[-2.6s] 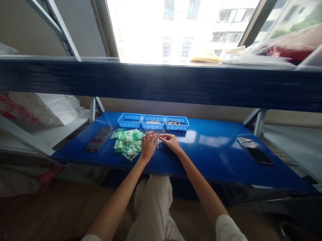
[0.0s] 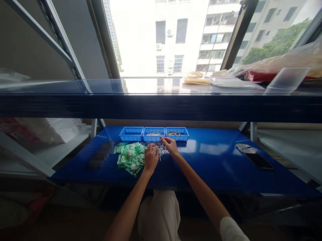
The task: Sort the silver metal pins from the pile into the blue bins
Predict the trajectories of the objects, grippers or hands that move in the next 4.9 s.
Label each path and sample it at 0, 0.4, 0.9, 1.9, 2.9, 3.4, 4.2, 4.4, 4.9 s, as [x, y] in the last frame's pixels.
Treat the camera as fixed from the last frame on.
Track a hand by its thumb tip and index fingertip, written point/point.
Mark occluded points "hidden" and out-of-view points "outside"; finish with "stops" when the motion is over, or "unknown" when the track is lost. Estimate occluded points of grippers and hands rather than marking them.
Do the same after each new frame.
right hand: [162, 138]/[159, 137] [158, 137]/[155, 138] [165, 145]/[158, 148] [163, 149]/[164, 148] [162, 149]/[161, 146] [164, 149]/[164, 148] [164, 148]/[162, 146] [166, 146]/[164, 142] [163, 148]/[161, 147]

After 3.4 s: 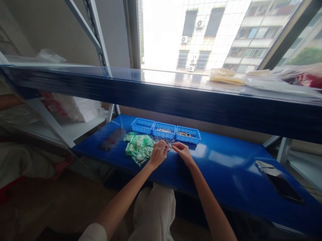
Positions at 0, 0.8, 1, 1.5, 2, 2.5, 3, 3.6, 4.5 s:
silver metal pin: hidden hidden hidden hidden hidden [168, 147] [173, 145] [169, 129] hidden
right hand: [172, 147]/[172, 146] [172, 146]/[170, 143] [174, 144]/[173, 140] [171, 146]/[169, 144] [173, 145]/[171, 142] [169, 149]/[169, 148] [173, 145]/[172, 144] [168, 131]/[168, 129] [170, 145]/[169, 145]

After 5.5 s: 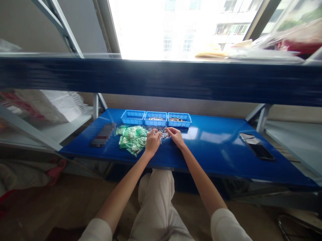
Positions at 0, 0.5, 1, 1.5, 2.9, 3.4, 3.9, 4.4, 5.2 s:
right hand: [167, 129]/[165, 130] [164, 132]/[163, 134] [165, 131]/[162, 131] [166, 131]/[164, 132] [161, 136]/[160, 135] [162, 134]/[160, 135] [167, 130]/[165, 130] [164, 131]/[162, 129] [163, 136]/[164, 129]

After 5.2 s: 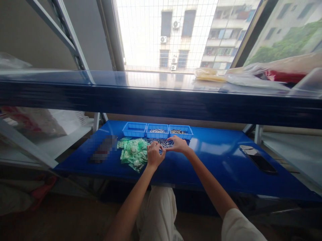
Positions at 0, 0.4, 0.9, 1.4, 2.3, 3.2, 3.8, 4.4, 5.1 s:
left hand: [162, 148]/[162, 149] [162, 148]/[162, 147] [163, 148]/[163, 148] [165, 146]/[163, 145] [163, 146]/[162, 147] [162, 145]/[161, 144] stops
right hand: [166, 149]/[167, 141] [165, 147]/[165, 146] [168, 139]/[167, 139] [167, 141]/[165, 141] [167, 142]/[165, 141] [163, 147]/[161, 144] [163, 147]/[161, 144] [162, 149]/[161, 148] [163, 148]/[162, 148]

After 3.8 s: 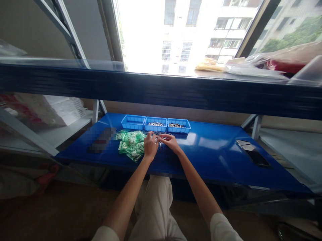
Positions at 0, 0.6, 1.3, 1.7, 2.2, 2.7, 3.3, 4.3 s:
silver metal pin: hidden hidden hidden [163, 136] [165, 132] [160, 124] hidden hidden
right hand: [160, 139]/[158, 137] [159, 141]/[158, 141] [159, 140]/[159, 140] [163, 135]/[161, 139] [167, 130]/[164, 131] [161, 125]/[159, 123] [159, 136]/[158, 133] [160, 134]/[159, 134]

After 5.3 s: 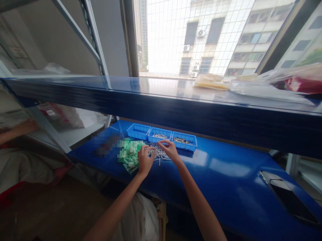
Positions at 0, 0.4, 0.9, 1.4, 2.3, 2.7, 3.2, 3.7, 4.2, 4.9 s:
silver metal pin: hidden hidden [156, 146] [167, 137] hidden hidden hidden hidden hidden hidden
silver metal pin: hidden hidden hidden hidden [159, 158] [162, 153] [163, 143] hidden hidden hidden
silver metal pin: hidden hidden hidden hidden hidden hidden hidden [162, 145] [170, 140] hidden
left hand: [155, 150]/[154, 149] [157, 152]/[157, 150] [153, 149]/[152, 148] [156, 151]/[157, 148] [154, 152]/[156, 149] [159, 156]/[157, 161] [159, 156]/[158, 162] [154, 154]/[156, 154] [157, 156]/[159, 157] [158, 146]/[159, 152]
right hand: [158, 143]/[157, 145] [157, 144]/[155, 147] [157, 145]/[156, 149] [167, 137]/[166, 135] [160, 160]/[160, 158] [165, 155]/[163, 153] [164, 145]/[163, 144] [162, 144]/[161, 147] [171, 140]/[166, 141] [162, 144]/[159, 145]

